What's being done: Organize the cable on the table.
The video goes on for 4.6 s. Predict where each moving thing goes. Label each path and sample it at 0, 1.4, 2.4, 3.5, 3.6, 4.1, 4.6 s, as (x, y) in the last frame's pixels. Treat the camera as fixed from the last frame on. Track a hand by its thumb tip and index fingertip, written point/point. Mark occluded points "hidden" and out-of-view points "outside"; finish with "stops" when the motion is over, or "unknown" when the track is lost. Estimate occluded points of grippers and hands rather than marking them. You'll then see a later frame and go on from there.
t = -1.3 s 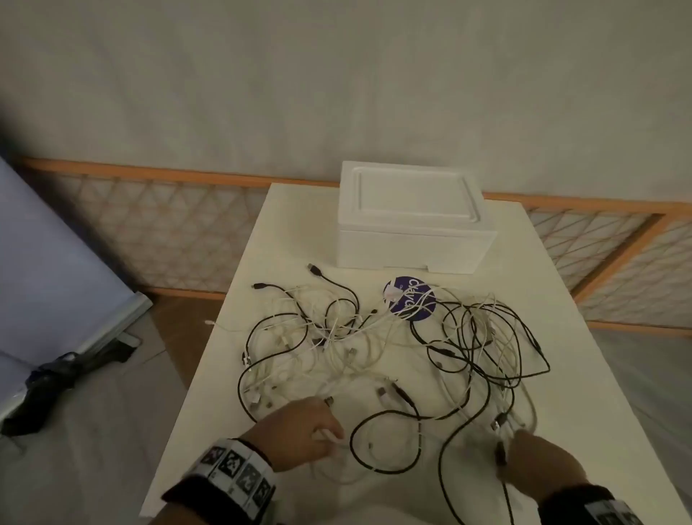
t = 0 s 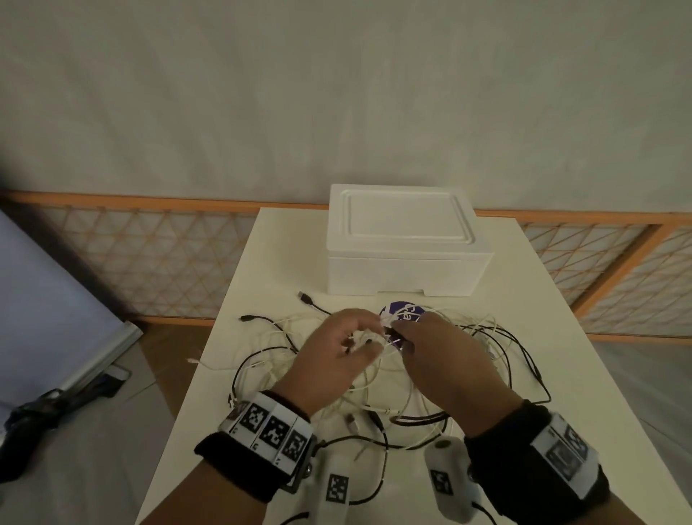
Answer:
thick black USB cable: (427, 420) (337, 318) (355, 353) (339, 341) (339, 337) (315, 290) (380, 271)
left hand: (379, 342)/(382, 331) (342, 324)/(343, 348) (328, 323)/(320, 337) (379, 321)/(365, 336) (376, 315)/(367, 330) (370, 304)/(375, 311) (343, 320)/(341, 332)
right hand: (406, 335)/(390, 326) (338, 345)/(336, 342) (374, 365)/(377, 368) (370, 322)/(362, 320) (367, 320)/(366, 312) (365, 309)/(365, 309) (424, 223)/(421, 226)

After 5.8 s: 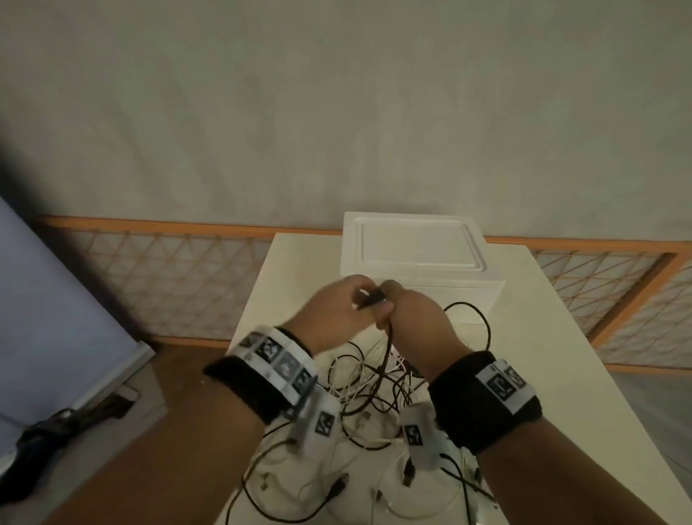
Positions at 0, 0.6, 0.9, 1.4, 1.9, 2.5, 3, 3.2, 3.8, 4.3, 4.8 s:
thick black USB cable: (387, 352) (364, 289) (361, 249) (367, 243) (413, 239) (370, 252) (348, 263) (387, 244) (398, 263) (412, 271) (432, 244)
tangle of white and black cables: (362, 401) (362, 401) (362, 401) (362, 401) (362, 401) (362, 401) (362, 401) (367, 412) (440, 385) (418, 378) (474, 406)
left hand: (387, 294)/(380, 296) (286, 269)/(296, 277) (397, 313)/(397, 322) (396, 320)/(397, 313) (369, 331)/(342, 355) (374, 295)/(377, 313) (334, 218)/(341, 240) (380, 252)/(359, 271) (418, 267)/(416, 277) (419, 266)/(413, 275) (437, 249)/(433, 255)
right hand: (383, 304)/(376, 293) (430, 343)/(445, 346) (381, 301)/(396, 304) (390, 295)/(412, 299) (440, 255)/(443, 276) (384, 294)/(384, 271) (395, 357)/(405, 370) (391, 306)/(390, 318) (410, 259)/(404, 237) (424, 358)/(427, 347) (424, 285)/(424, 276)

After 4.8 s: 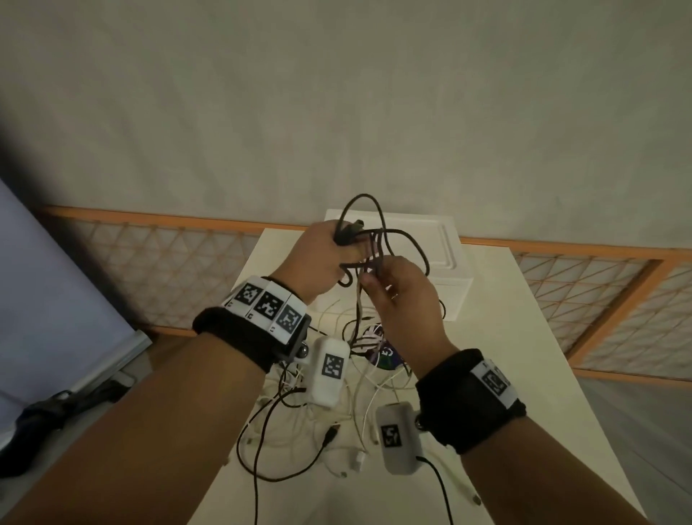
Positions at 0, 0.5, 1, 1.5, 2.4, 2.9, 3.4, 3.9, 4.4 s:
thick black USB cable: (373, 236) (354, 244) (365, 261) (361, 251) (357, 358) (339, 250) (355, 242) (432, 358) (302, 324)
tangle of white and black cables: (362, 373) (278, 400) stops
left hand: (377, 241)/(373, 246) (366, 263)/(358, 269) (379, 300)/(367, 275) (349, 227)/(343, 252) (367, 348)/(354, 359) (334, 223)/(329, 246) (341, 264)/(340, 282) (399, 310)/(390, 310) (299, 280)/(334, 304)
right hand: (365, 274)/(367, 266) (379, 247)/(371, 246) (381, 281)/(371, 273) (383, 344)/(367, 333) (373, 329)/(365, 330) (378, 379)/(382, 382) (441, 291)/(432, 298) (479, 311)/(490, 253) (311, 326)/(305, 341)

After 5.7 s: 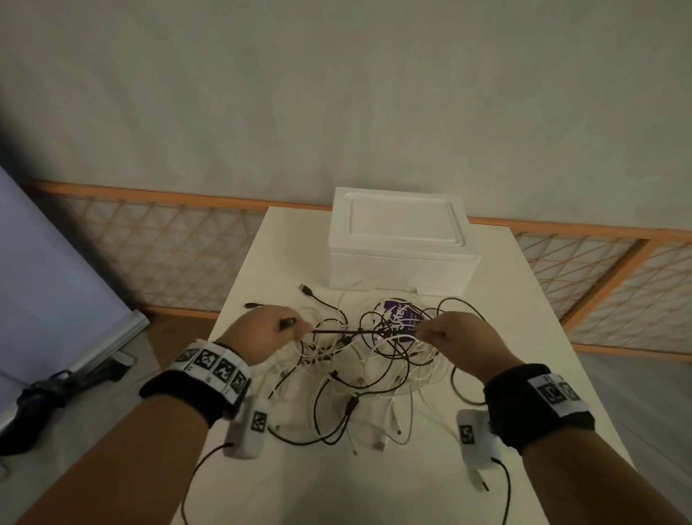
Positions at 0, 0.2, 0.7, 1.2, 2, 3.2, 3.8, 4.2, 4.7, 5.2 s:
thick black USB cable: (357, 331) (360, 335) (358, 327) (394, 380) (424, 385) (333, 365) (358, 494) (367, 516) (356, 420) (347, 434)
thin black USB cable: hidden hidden hidden hidden hidden hidden (389, 339) (338, 360) (328, 368) (336, 322)
left hand: (313, 324)/(295, 342) (269, 331)/(255, 342) (218, 332)/(217, 338) (397, 320)/(411, 313) (298, 266)/(302, 289) (124, 354)/(121, 371) (273, 375)/(271, 370) (330, 363)/(340, 378) (294, 307)/(310, 307) (292, 301)/(282, 317)
right hand: (417, 330)/(411, 329) (446, 334)/(442, 334) (492, 319)/(489, 324) (416, 322)/(412, 326) (590, 347)/(600, 340) (495, 332)/(501, 336) (345, 417)/(332, 404) (335, 359)/(337, 362) (347, 371)/(344, 373) (368, 325)/(368, 329)

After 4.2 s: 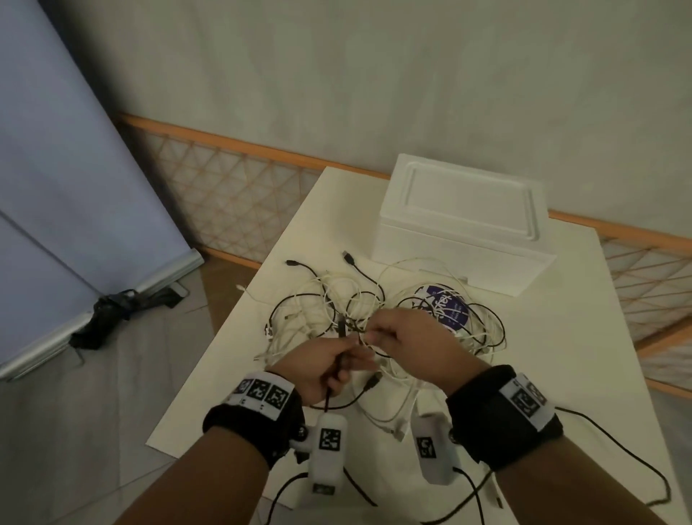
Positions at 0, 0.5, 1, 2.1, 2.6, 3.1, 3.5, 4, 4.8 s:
thick black USB cable: (368, 498) (374, 401) (363, 413) (409, 463) (406, 391) (408, 407) (393, 397) (405, 409) (363, 378)
thin black USB cable: (368, 336) (356, 341) (372, 296) (389, 225) (380, 240) (457, 263) (422, 252) (402, 337) (354, 286)
left hand: (358, 337)/(366, 354) (331, 272)/(348, 275) (330, 265)/(317, 280) (416, 275)/(417, 274) (359, 185)/(367, 191) (429, 293)/(421, 284) (401, 320)/(394, 313) (335, 228)/(339, 257) (249, 221)/(256, 234)
right hand: (364, 335)/(366, 338) (374, 350)/(371, 351) (406, 306)/(406, 311) (400, 250)/(398, 254) (423, 316)/(431, 327) (421, 255)/(422, 268) (461, 248)/(454, 253) (476, 281)/(483, 260) (399, 299)/(397, 309)

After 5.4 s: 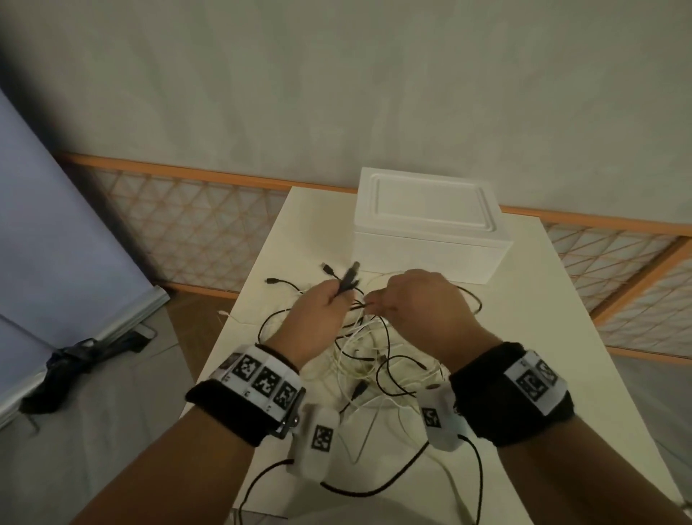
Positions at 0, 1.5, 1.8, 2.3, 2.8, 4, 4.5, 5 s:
thick black USB cable: (378, 489) (434, 473) (426, 508) (376, 348) (455, 515) (435, 469) (402, 390) (407, 407)
thin black USB cable: (386, 346) (468, 356) (533, 369) (410, 342) (407, 466) (413, 431) (411, 376) (391, 377)
white USB cable: (426, 452) (426, 452) (426, 452) (426, 452) (438, 467) (412, 314) (372, 298) (350, 337)
left hand: (346, 287)/(348, 304) (305, 329)/(305, 341) (340, 288)/(355, 324) (165, 326)/(183, 350) (319, 366)/(312, 384) (373, 333)/(380, 352) (353, 307)/(337, 302) (312, 296)/(322, 307)
right hand: (369, 304)/(368, 312) (505, 356)/(506, 316) (373, 383)/(359, 361) (502, 319)/(527, 335) (426, 442)/(438, 435) (421, 291)/(403, 272) (387, 312)/(387, 323) (363, 344)/(370, 352)

